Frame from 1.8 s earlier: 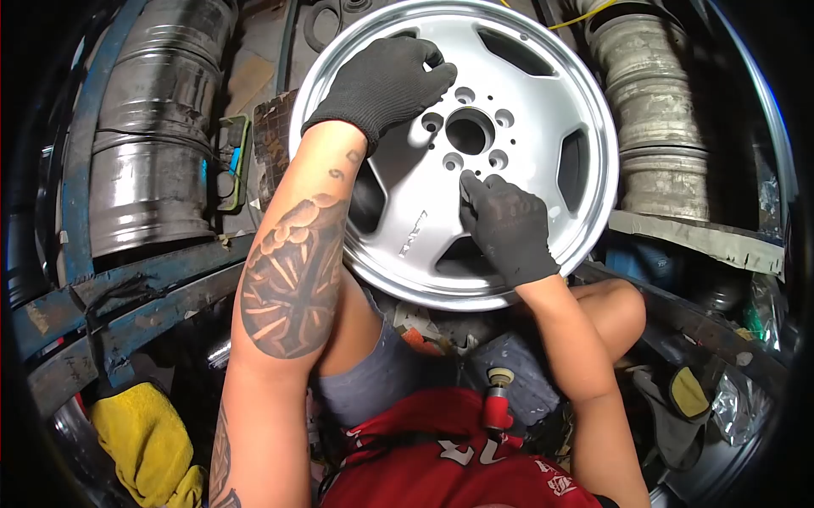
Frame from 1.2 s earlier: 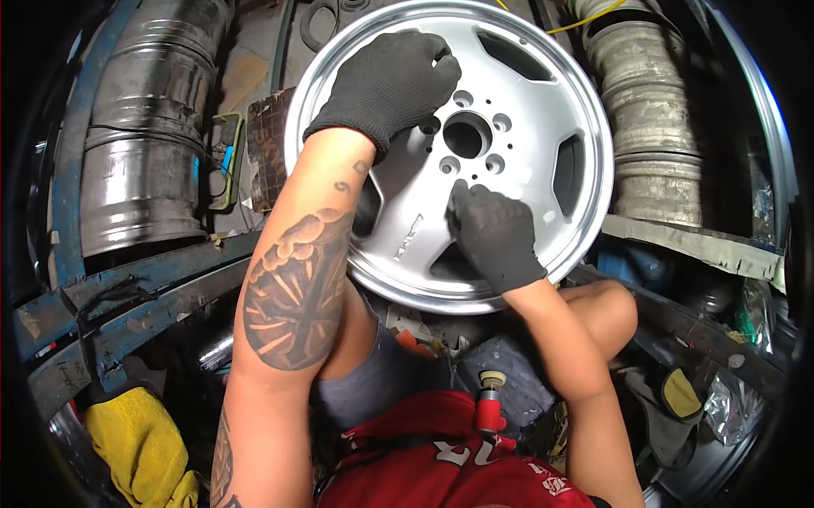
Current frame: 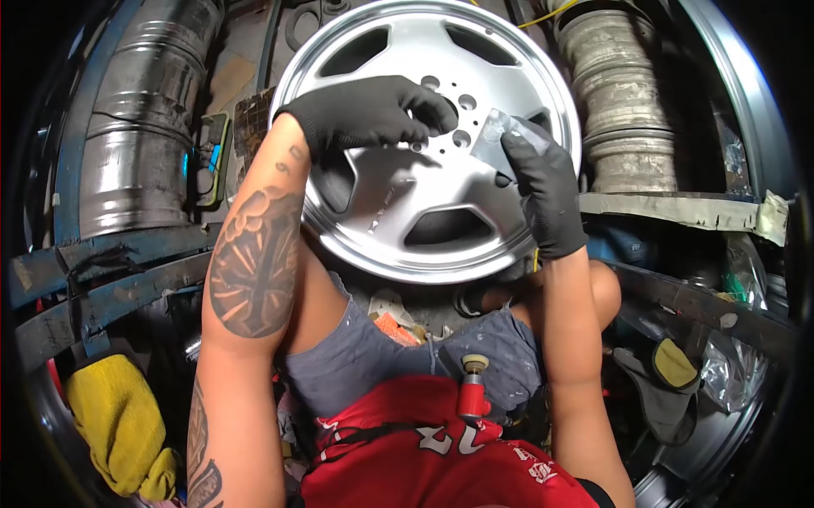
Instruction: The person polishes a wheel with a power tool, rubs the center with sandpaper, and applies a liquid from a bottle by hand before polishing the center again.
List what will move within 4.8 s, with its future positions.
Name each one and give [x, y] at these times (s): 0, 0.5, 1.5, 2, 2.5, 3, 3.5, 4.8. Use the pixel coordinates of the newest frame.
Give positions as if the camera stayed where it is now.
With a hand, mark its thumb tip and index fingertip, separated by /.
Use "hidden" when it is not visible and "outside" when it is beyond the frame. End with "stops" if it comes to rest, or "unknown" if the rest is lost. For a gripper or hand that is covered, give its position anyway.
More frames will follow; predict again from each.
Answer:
small gray sandpaper piece: [504, 140] [489, 152] [437, 169] [418, 173] [413, 179] [414, 179] [433, 165] [535, 156]
left hand: [427, 134]/[448, 126] [465, 138]/[477, 130] [397, 25]/[397, 27] [418, 42]/[431, 40] [418, 44]/[432, 43] [421, 52]/[425, 50] [417, 68]/[426, 60] [506, 154]/[498, 153]
right hand: [507, 135]/[498, 124] [492, 143]/[486, 129] [443, 178]/[441, 159] [427, 188]/[427, 167] [424, 196]/[423, 172] [425, 195]/[426, 176] [433, 178]/[436, 164] [533, 160]/[510, 149]

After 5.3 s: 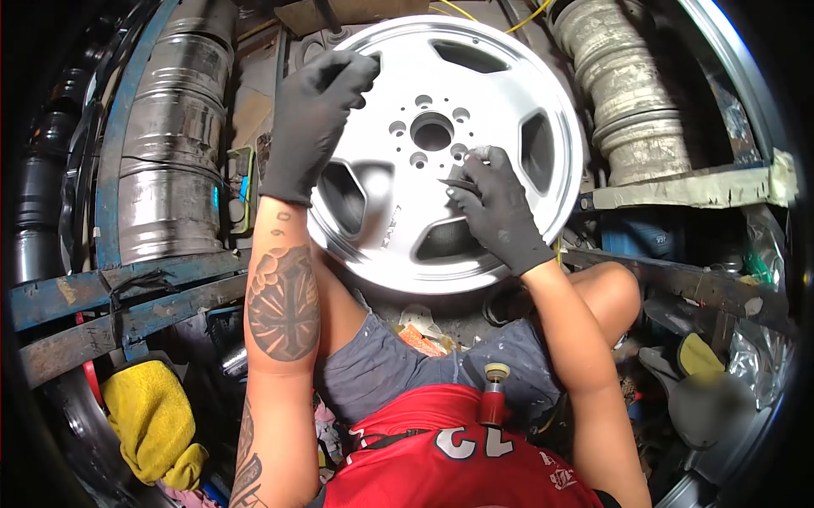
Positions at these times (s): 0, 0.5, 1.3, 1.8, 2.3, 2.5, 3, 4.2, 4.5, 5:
small gray sandpaper piece: [458, 179] [418, 193] [423, 177] [428, 183] [418, 193] [416, 196] [440, 149] hidden hidden hidden
silver polish bottle with red nozzle: [235, 362] [235, 362] [235, 362] [235, 362] [235, 362] [235, 362] [235, 362] [251, 346] [249, 368] [276, 197]
left hand: [370, 63]/[371, 68] [365, 62]/[358, 66] [375, 77]/[370, 78] [362, 111]/[381, 104] [365, 132]/[368, 121] [366, 123]/[371, 112] [409, 173]/[411, 144] [280, 343]/[254, 332] [238, 383]/[245, 359] [305, 255]/[327, 196]
right hand: [455, 190]/[458, 170] [429, 211]/[427, 190] [424, 192]/[424, 179] [431, 201]/[427, 183] [427, 206]/[423, 196] [425, 210]/[422, 197] [443, 153]/[437, 156] [414, 263]/[408, 242] [403, 295]/[389, 269] [460, 224]/[438, 173]

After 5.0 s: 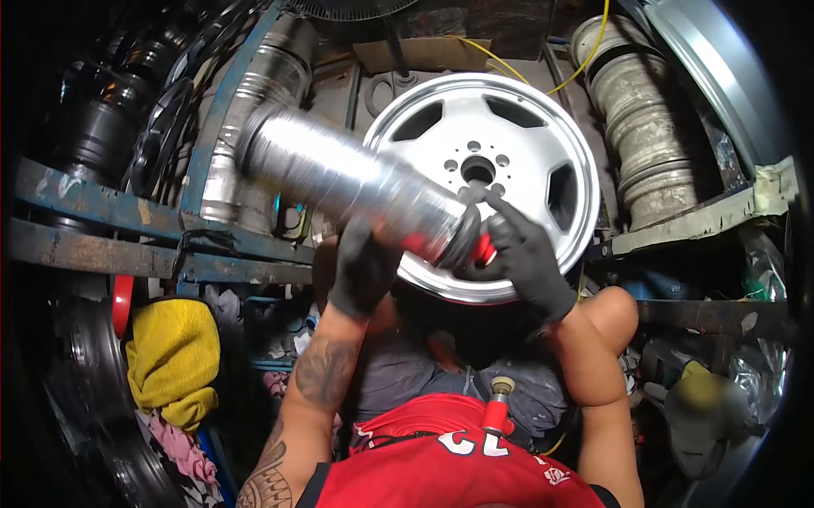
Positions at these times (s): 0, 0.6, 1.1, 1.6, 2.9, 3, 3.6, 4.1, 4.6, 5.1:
silver polish bottle with red nozzle: [362, 185] [436, 92] [402, 82] [406, 85] [401, 100] stops
left hand: [381, 219]/[400, 190] [407, 71]/[440, 73] [388, 70]/[399, 66] [398, 86]/[405, 68] [377, 74]/[396, 71] [379, 71]/[399, 68] [378, 66]/[414, 63] [378, 67]/[407, 64] [383, 67]/[415, 63] [381, 71]/[400, 72]
right hand: [487, 225]/[477, 191] [487, 166]/[488, 147] [479, 189]/[466, 173] [494, 194]/[463, 170] [463, 232]/[472, 195] [460, 240]/[466, 205] [463, 233]/[461, 201] [483, 207]/[468, 198] [480, 208]/[465, 199] [503, 194]/[494, 184]

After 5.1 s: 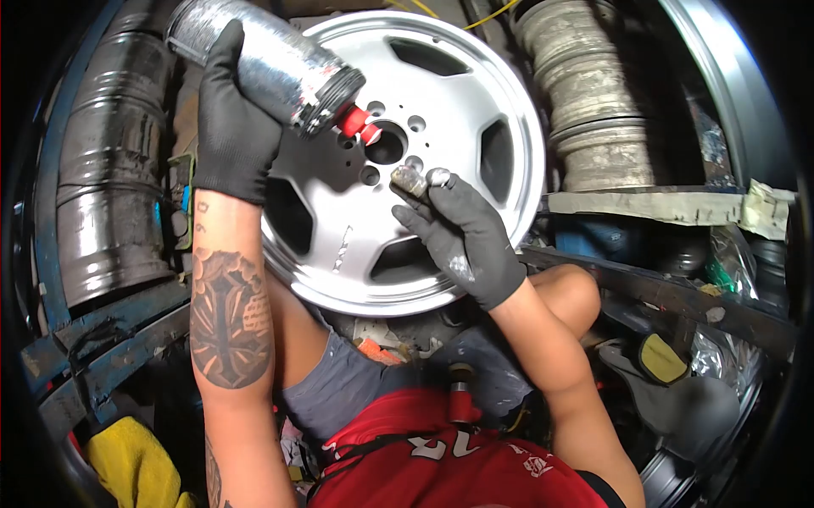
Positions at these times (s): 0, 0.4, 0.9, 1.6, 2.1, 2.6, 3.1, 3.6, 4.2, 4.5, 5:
silver polish bottle with red nozzle: [272, 66] [267, 64] [257, 63] [266, 66] [282, 65] [322, 74] [337, 70] [280, 71] [300, 74] [328, 79] [326, 101]
left hand: [232, 31]/[265, 24] [231, 32]/[263, 21] [213, 37]/[256, 18] [220, 28]/[266, 13] [226, 30]/[260, 12] [257, 8]/outside [289, 21]/[323, 14] [230, 32]/[274, 16] [246, 28]/[296, 15] [264, 20]/[300, 14] [264, 14]/[312, 4]
right hand: [436, 193]/[420, 177] [537, 142]/[496, 133] [386, 230]/[384, 182] [378, 236]/[381, 186] [384, 227]/[387, 179] [428, 215]/[396, 172] [464, 219]/[414, 168] [415, 248]/[410, 203] [425, 229]/[429, 180] [458, 209]/[400, 178] [414, 278]/[401, 210]

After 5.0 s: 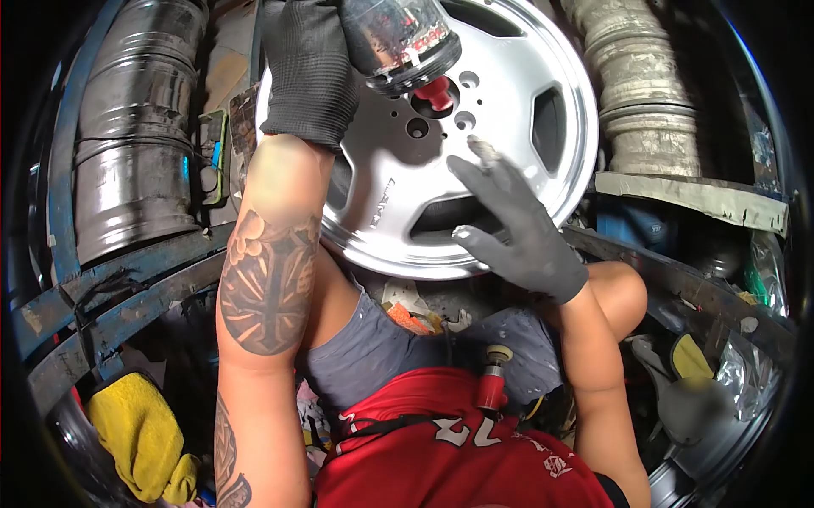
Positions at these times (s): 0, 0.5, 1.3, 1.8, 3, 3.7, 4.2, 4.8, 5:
silver polish bottle with red nozzle: [382, 28] [376, 31] [378, 24] [369, 21] [397, 21] [381, 9] outside [457, 52] [240, 238]
left hand: outside outside outside outside outside outside outside [405, 46]/[430, 28] [151, 252]/[259, 121]
right hand: [462, 236]/[454, 161] [445, 230]/[437, 186] [463, 212]/[463, 159] [459, 190]/[461, 142] [515, 166]/[468, 119] [476, 195]/[479, 147] [458, 175]/[471, 126] [604, 118]/[576, 70] [561, 113]/[546, 73]

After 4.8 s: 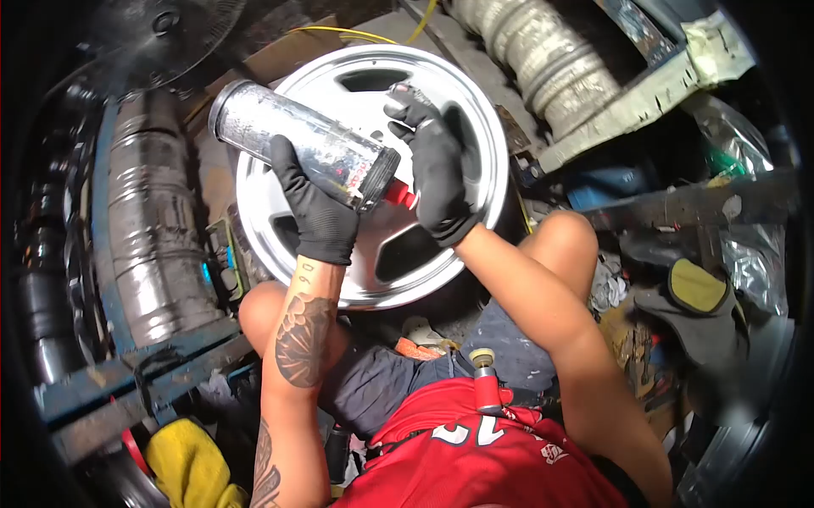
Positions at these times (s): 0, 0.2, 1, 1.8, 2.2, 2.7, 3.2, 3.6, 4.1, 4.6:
silver polish bottle with red nozzle: [309, 145] [217, 268] [281, 401] [271, 403] stops
red pneumatic mini polisher: [487, 386] [487, 386] [487, 386] [501, 386] [411, 376] [359, 370] [362, 372] [338, 308] [406, 172] [376, 188]
left hand: [290, 151]/[309, 125] [180, 293]/[217, 231] [263, 407]/[256, 401] [523, 393]/[518, 383] [401, 354]/[405, 334] [352, 344]/[351, 328] [350, 352]/[351, 338] [327, 262]/[330, 260] [363, 159]/[426, 189] [393, 195]/[403, 190]
right hand: [416, 125]/[390, 103] [401, 139]/[385, 116] [395, 238]/[387, 193] [405, 218]/[400, 173] [386, 337]/[352, 291] [397, 379]/[358, 337] [395, 352]/[354, 307] [392, 349]/[360, 280] [403, 192]/[401, 190] [401, 217]/[388, 214]

